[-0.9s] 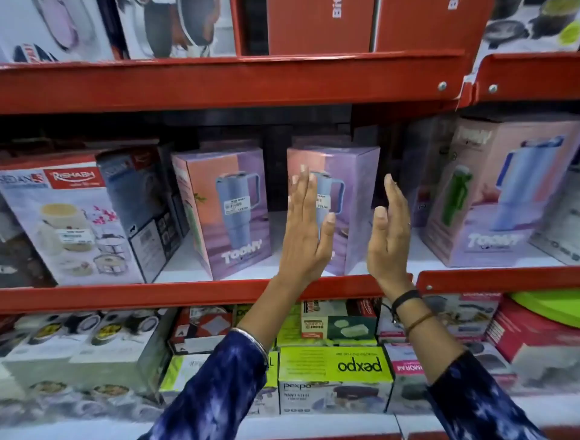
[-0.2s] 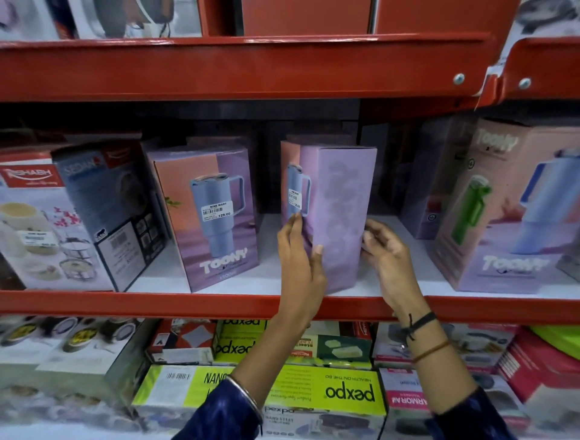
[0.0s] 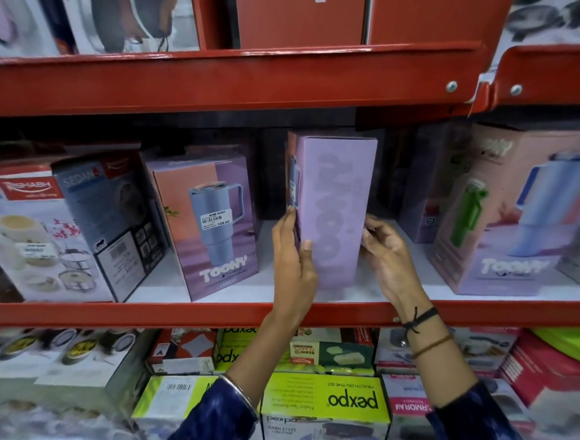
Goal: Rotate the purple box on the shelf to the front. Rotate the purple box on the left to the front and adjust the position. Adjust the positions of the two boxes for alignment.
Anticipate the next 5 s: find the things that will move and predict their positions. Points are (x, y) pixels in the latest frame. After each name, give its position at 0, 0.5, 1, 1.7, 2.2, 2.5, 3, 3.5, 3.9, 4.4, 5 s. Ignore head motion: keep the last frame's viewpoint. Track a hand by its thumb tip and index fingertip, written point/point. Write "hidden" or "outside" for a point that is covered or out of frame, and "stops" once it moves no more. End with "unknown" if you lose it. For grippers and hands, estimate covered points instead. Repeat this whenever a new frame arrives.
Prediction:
purple Toony tumbler box: (208, 226) (208, 226) (208, 226) (208, 226) (204, 217) (200, 217) (207, 207) (201, 210) (204, 215) (191, 223) (189, 230)
left hand: (306, 233)/(293, 206) (320, 232)/(304, 194) (299, 229)/(283, 199) (212, 240)/(214, 218) (156, 224)/(153, 204) (163, 223)/(171, 207) (115, 203)/(153, 187) (112, 211)/(162, 200) (117, 224)/(156, 205) (111, 238)/(146, 213) (95, 270)/(134, 232)
right hand: (357, 229)/(354, 219) (343, 232)/(369, 194) (356, 233)/(365, 215) (268, 236)/(282, 206) (178, 257)/(210, 223) (188, 258)/(200, 226) (184, 239)/(241, 199) (223, 234)/(246, 202) (224, 237)/(247, 215) (245, 234)/(245, 231) (252, 254)/(243, 247)

